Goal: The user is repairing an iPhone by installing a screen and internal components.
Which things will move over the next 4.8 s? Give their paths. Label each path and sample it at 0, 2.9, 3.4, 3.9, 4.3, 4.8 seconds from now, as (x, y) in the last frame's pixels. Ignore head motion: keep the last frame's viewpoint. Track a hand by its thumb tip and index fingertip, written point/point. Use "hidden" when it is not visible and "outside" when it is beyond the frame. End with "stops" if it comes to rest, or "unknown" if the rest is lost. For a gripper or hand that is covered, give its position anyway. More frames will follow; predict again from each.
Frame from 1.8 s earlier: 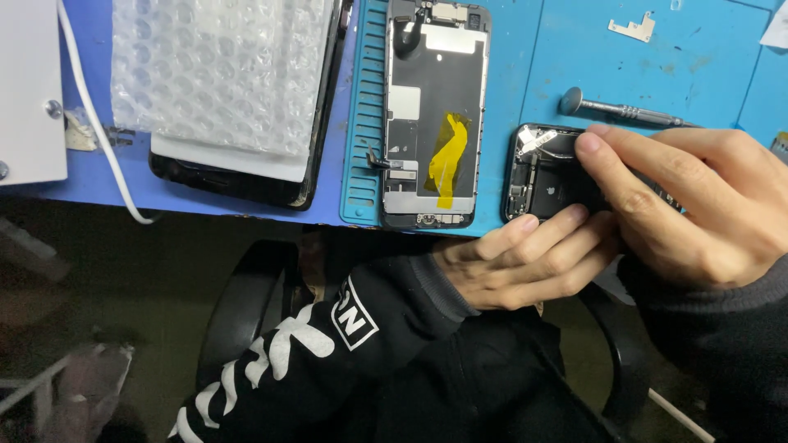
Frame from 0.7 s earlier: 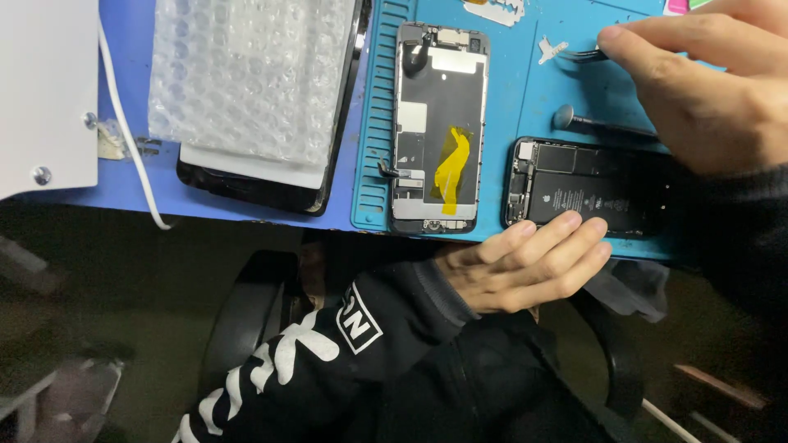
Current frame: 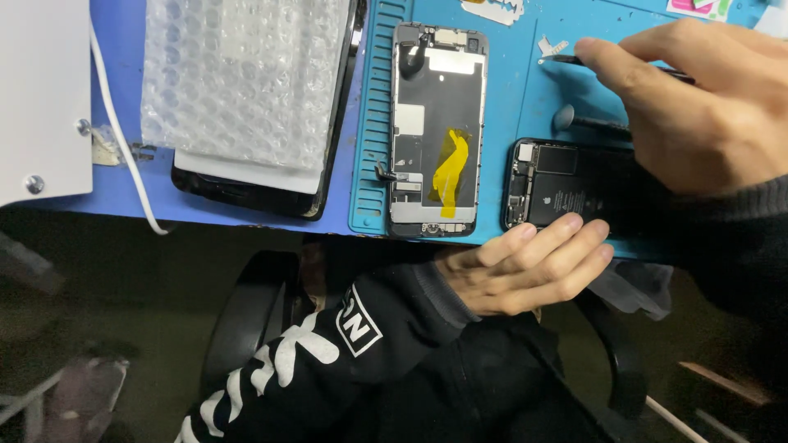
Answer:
black curved tweezers: (653, 71) (720, 218) hidden hidden hidden hidden
left hand: (557, 267)/(598, 247) (575, 281)/(609, 253) (598, 283)/(590, 222) (578, 263)/(537, 166) (516, 265)/(522, 199) (407, 264)/(422, 238)
right hand: (644, 70)/(597, 52) (717, 247)/(729, 227) (684, 226)/(698, 208) (674, 216)/(693, 203) (687, 211)/(717, 191) (677, 210)/(701, 197)

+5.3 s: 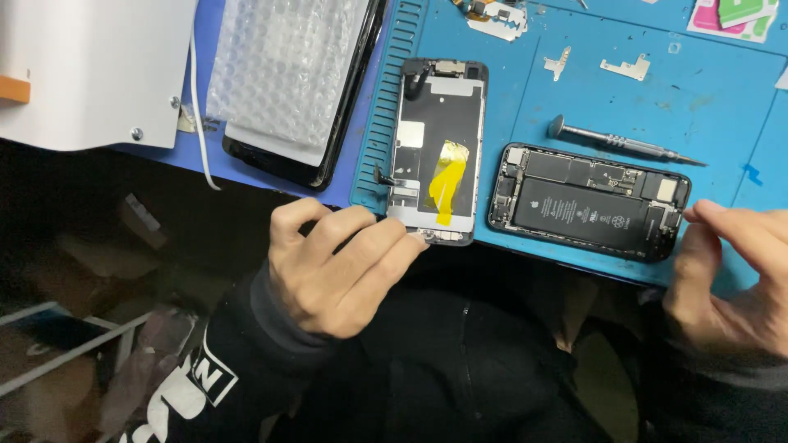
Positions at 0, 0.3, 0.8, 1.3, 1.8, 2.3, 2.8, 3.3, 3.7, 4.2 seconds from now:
iPhone screen with yellow tape: (437, 150) (457, 193) (576, 199) outside outside outside (757, 125) (681, 133) (662, 107) (625, 113)
silver precision screwdriver: (624, 144) (624, 144) (624, 144) (624, 144) (606, 146) (412, 124) (442, 121) stops
left hand: (406, 249)/(414, 230) (429, 281)/(436, 283) (496, 330)/(546, 342) (575, 171)/(580, 149) (557, 184)/(599, 138) (417, 186)/(415, 168) (457, 206)/(476, 154) (648, 149)/(674, 75) (646, 122)/(646, 103) (634, 92)/(631, 66)
right hand: (705, 243)/(713, 221) (544, 308)/(506, 251) (599, 291)/(565, 230) outside outside outside outside (749, 153)/(772, 116) outside (697, 226)/(684, 198)

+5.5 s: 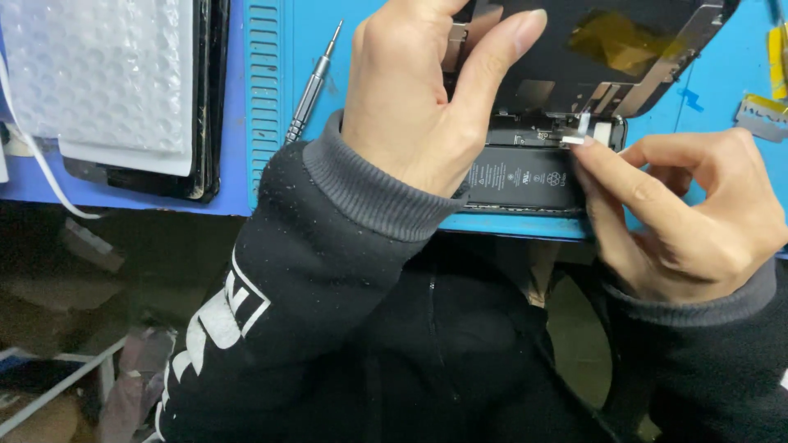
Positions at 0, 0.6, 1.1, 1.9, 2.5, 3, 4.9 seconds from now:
iPhone screen with yellow tape: (585, 52) (582, 60) (568, 59) (567, 62) (559, 61) (564, 91) (602, 192)
left hand: (520, 29)/(515, 0) (530, 20)/(508, 14) (513, 21)/(502, 29) (516, 28)/(504, 24) (507, 27)/(505, 9) (502, 57)/(492, 12) (518, 305)/(569, 109)
right hand: (601, 173)/(586, 141) (609, 166)/(596, 141) (612, 171)/(591, 137) (597, 168)/(583, 144) (605, 162)/(596, 145) (752, 135)/(708, 124) (658, 300)/(647, 267)

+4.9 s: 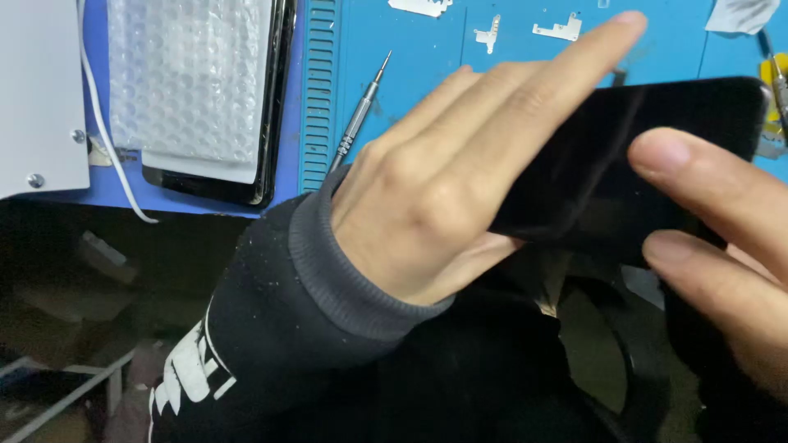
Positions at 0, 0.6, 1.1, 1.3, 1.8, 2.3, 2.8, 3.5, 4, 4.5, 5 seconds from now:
iPhone screen with yellow tape: (616, 166) (571, 103) (487, 91) (492, 154) (521, 173) (530, 182) (514, 102) (554, 136) (545, 185) (552, 194) (593, 185)
left hand: (540, 269)/(591, 82) (503, 206)/(548, 56) (495, 238)/(477, 46) (499, 245)/(499, 76) (500, 260)/(522, 92) (507, 254)/(537, 96) (501, 227)/(521, 58) (512, 244)/(540, 73) (507, 255)/(536, 107) (512, 255)/(566, 96) (525, 250)/(571, 99)
right hand: (667, 271)/(656, 238) (617, 209)/(633, 167) (508, 197)/(500, 145) (506, 196)/(502, 159) (469, 213)/(519, 163) (473, 218)/(527, 168) (516, 195)/(515, 153) (504, 186)/(524, 149) (459, 216)/(523, 130) (460, 200)/(537, 118) (553, 183)/(580, 143)

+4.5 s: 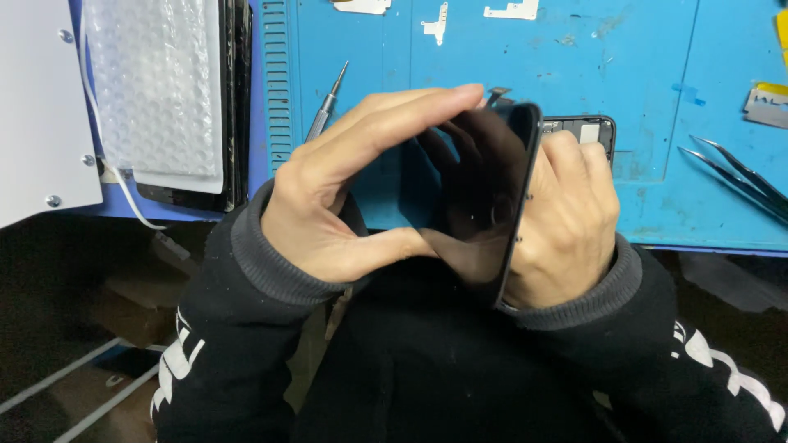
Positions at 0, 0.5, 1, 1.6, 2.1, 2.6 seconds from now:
iPhone screen with yellow tape: (474, 197) (509, 185) (545, 212) outside (718, 74) (623, 131)
left hand: (451, 259)/(463, 97) (463, 253)/(460, 100) (505, 271)/(472, 111) (357, 197)/(301, 148) (401, 173)/(344, 113) (430, 168)/(378, 125)
right hand: (407, 204)/(469, 116) (508, 179)/(523, 137) (565, 246)/(560, 137) outside (700, 133)/(586, 175) (649, 147)/(568, 186)

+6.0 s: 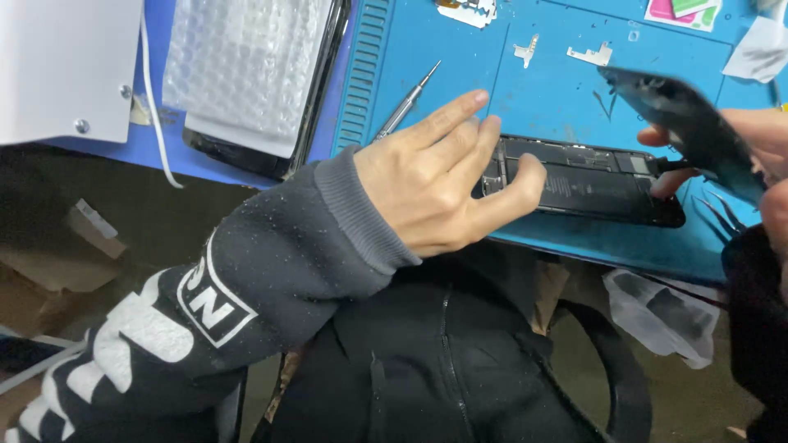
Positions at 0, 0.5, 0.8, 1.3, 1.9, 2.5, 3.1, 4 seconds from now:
iPhone screen with yellow tape: hidden (649, 138) (615, 174) (605, 172) (592, 168) (580, 170) stops
left hand: (506, 183)/(516, 157) (488, 147)/(474, 147) (472, 134)/(467, 133) (454, 129)/(473, 109) (464, 131)/(483, 114) (456, 142)/(476, 129) (454, 147)/(473, 141) (447, 167)/(449, 160)

